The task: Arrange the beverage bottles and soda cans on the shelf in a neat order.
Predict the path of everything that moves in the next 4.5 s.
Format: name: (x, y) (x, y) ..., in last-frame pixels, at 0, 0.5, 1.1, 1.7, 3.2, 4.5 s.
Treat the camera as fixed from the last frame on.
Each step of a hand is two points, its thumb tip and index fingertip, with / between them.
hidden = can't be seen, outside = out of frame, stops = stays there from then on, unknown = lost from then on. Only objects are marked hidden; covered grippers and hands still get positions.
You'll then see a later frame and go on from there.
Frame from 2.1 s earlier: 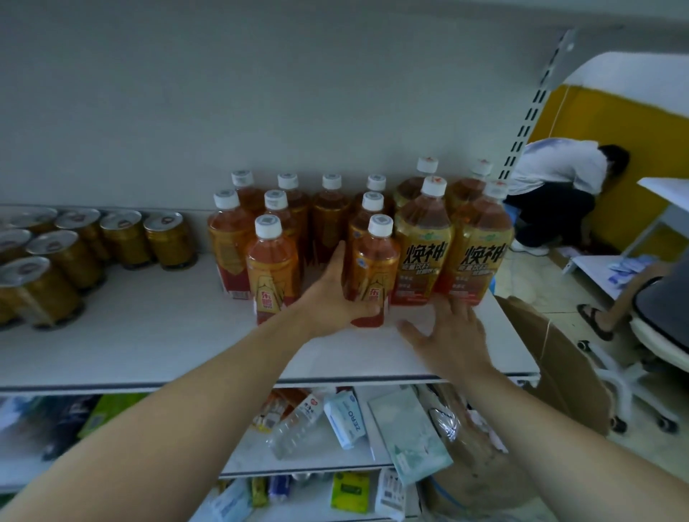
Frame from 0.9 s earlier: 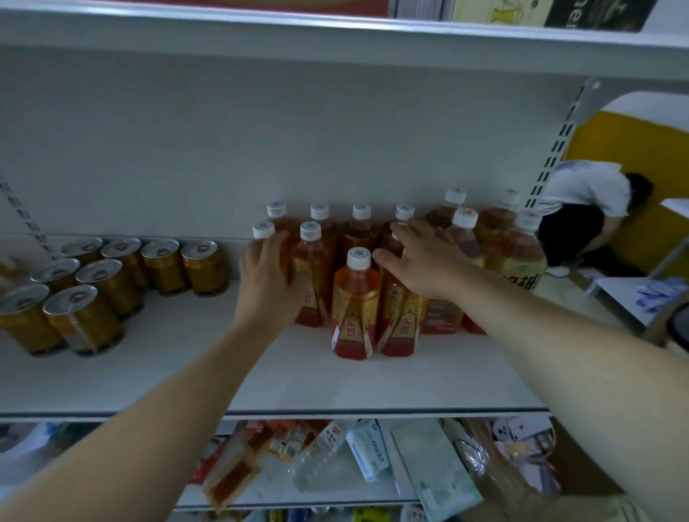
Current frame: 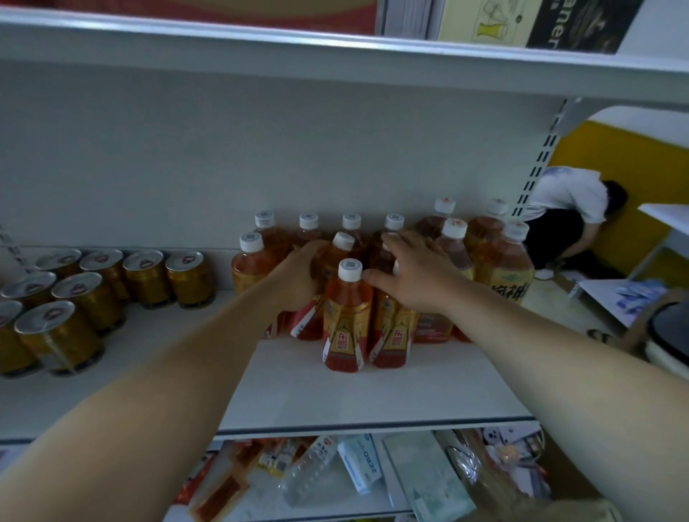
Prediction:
small amber drink bottle: (326, 285) (332, 273) (327, 263) stops
small amber drink bottle: (254, 274) (254, 274) (254, 274) (249, 288) (296, 283) (296, 283)
small amber drink bottle: (270, 238) (270, 238) (270, 238) (270, 238) (264, 260) (297, 314)
left hand: (337, 276)/(334, 247) (326, 284)/(327, 245) (354, 346)/(319, 273) (257, 297)/(216, 258) (278, 280)/(258, 249) (263, 326)/(228, 276)
right hand: (361, 268)/(382, 230) (363, 269)/(381, 230) (351, 274)/(380, 234) (317, 281)/(335, 223) (321, 271)/(337, 226) (275, 256)/(301, 216)

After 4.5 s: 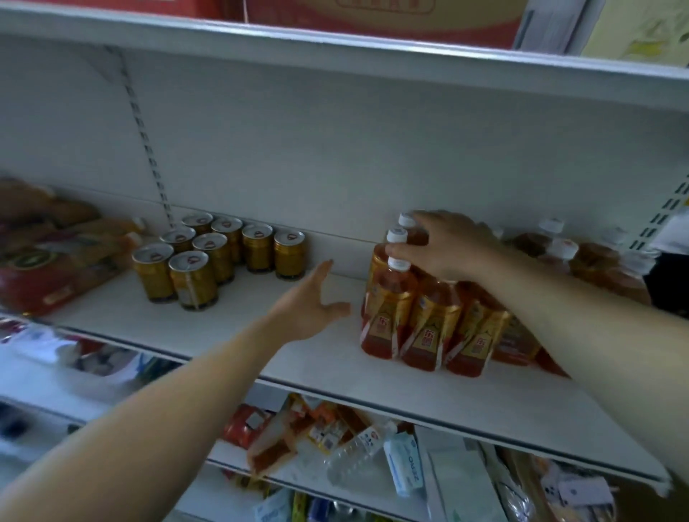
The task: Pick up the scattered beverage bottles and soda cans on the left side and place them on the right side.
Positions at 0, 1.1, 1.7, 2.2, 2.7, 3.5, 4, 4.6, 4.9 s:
large amber bottle with lightning logo: (54, 274) (18, 257) (34, 271) (6, 230) (59, 325) (489, 399) (572, 380) (559, 358) (549, 345)
small amber drink bottle: hidden (51, 229) (80, 238) (44, 207) (73, 257) (378, 337) (480, 372) (494, 363) (495, 361)
left hand: (354, 304)/(329, 256) (64, 270)/(51, 247) (88, 234)/(81, 223) (36, 196)/(47, 204) (66, 281)/(102, 256) (383, 358)/(393, 313) (482, 403)/(476, 351) (495, 392)/(473, 332) (493, 389)/(475, 322)
right hand: (383, 243)/(405, 213) (61, 233)/(110, 218) (41, 267)/(112, 236) (35, 226)/(128, 182) (72, 307)/(203, 236) (452, 369)/(598, 332) (530, 376)/(625, 319) (533, 373)/(614, 322) (529, 366)/(601, 315)

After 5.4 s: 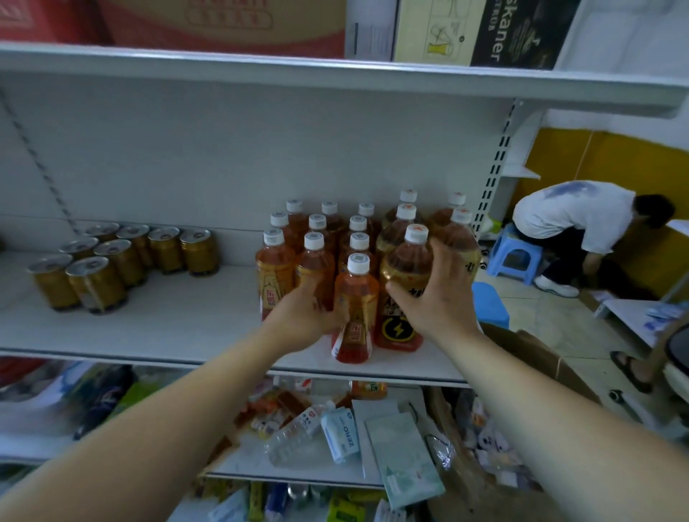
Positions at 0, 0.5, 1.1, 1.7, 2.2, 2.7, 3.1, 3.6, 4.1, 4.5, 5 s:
small amber drink bottle: (355, 309) (343, 300) stops
small amber drink bottle: outside outside outside outside outside outside outside outside (195, 300) (238, 302) (269, 316)
small amber drink bottle: outside outside outside outside outside outside outside outside (258, 323) (310, 323) (319, 315)
left hand: (354, 313)/(342, 281) (137, 305)/(131, 254) outside outside outside outside outside outside/(4, 316) (192, 316)/(205, 287) (247, 328)/(242, 289) (267, 349)/(260, 308)
right hand: (386, 280)/(431, 237) (184, 239)/(222, 194) outside outside outside outside outside outside (219, 314)/(280, 285) (275, 325)/(329, 291) (296, 332)/(338, 293)

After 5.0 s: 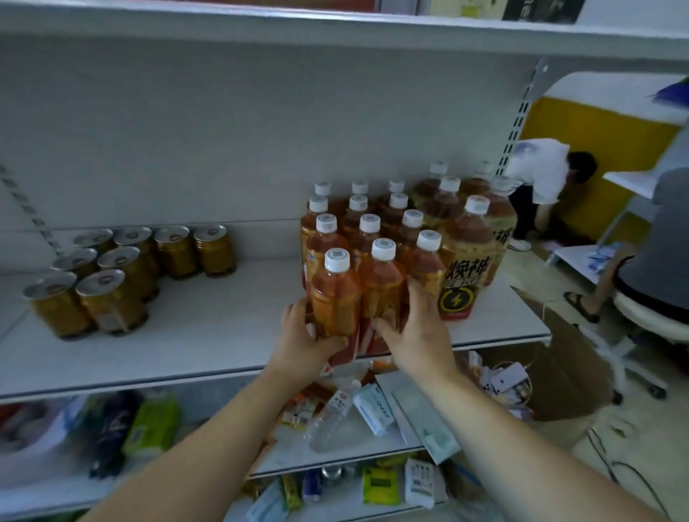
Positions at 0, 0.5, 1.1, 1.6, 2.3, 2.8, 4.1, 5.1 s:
small amber drink bottle: (320, 199) (320, 199) (320, 199) (320, 199) (320, 199) (320, 199) (323, 203) (308, 208)
small amber drink bottle: (336, 307) (332, 294) stops
left hand: (342, 340)/(320, 300) (345, 332)/(324, 278) (345, 329)/(332, 291) (320, 265)/(293, 241) (317, 223)/(321, 221) (317, 224)/(329, 238) (328, 195)/(329, 189) (316, 184)/(313, 174)
right hand: (371, 318)/(405, 273) (372, 307)/(448, 255) (366, 327)/(440, 271) (369, 237)/(410, 185) (356, 207)/(371, 183) (353, 206)/(364, 184) (356, 211)/(364, 177) (357, 212)/(364, 178)

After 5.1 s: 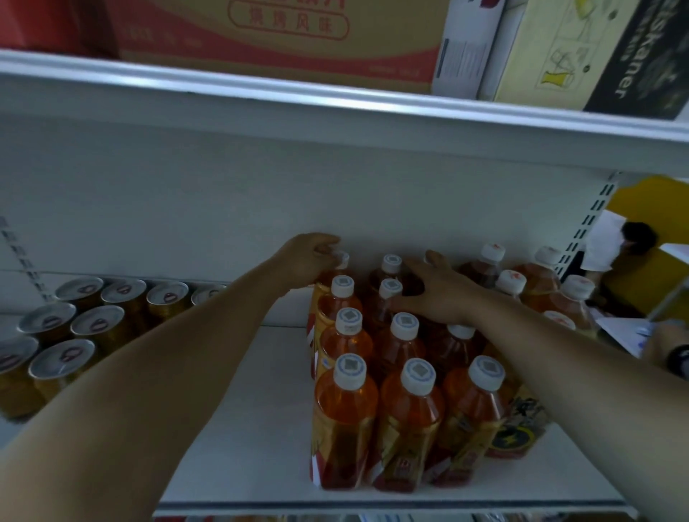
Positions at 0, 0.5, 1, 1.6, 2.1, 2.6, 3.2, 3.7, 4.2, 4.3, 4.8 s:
gold soda can: hidden hidden hidden outside outside outside outside outside outside outside (22, 428)
left hand: (340, 256)/(338, 241) (322, 274)/(317, 268) (334, 290)/(360, 305) (238, 344)/(235, 310) outside outside outside outside outside outside outside
right hand: (387, 301)/(399, 253) (385, 302)/(399, 252) (383, 299)/(397, 253) (272, 286)/(296, 234) outside outside outside outside outside outside outside/(30, 387)

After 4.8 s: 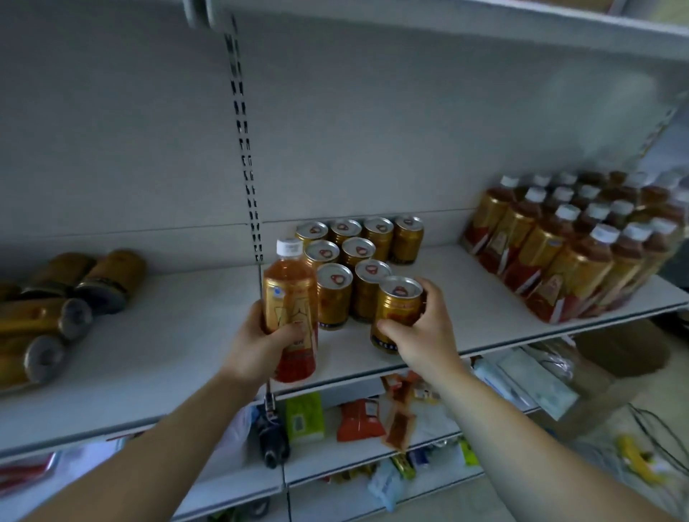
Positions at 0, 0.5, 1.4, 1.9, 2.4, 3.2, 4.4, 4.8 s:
small amber drink bottle: (290, 312) (379, 315) (509, 288) (573, 290) (528, 262) (490, 227) (475, 218) (481, 221)
gold soda can: (396, 313) (407, 277) (387, 263) stops
left hand: (307, 333)/(294, 304) (383, 341)/(333, 310) (491, 343)/(476, 296) (451, 339)/(428, 304) (457, 339)/(428, 303) (466, 337)/(431, 299) (469, 335)/(433, 296) (457, 338)/(429, 300)
right hand: (376, 322)/(409, 280) (399, 295)/(403, 253) (463, 311)/(477, 260) (524, 293)/(547, 258) (489, 267)/(510, 233) (460, 238)/(495, 199) (458, 222)/(468, 175) (459, 225)/(471, 169)

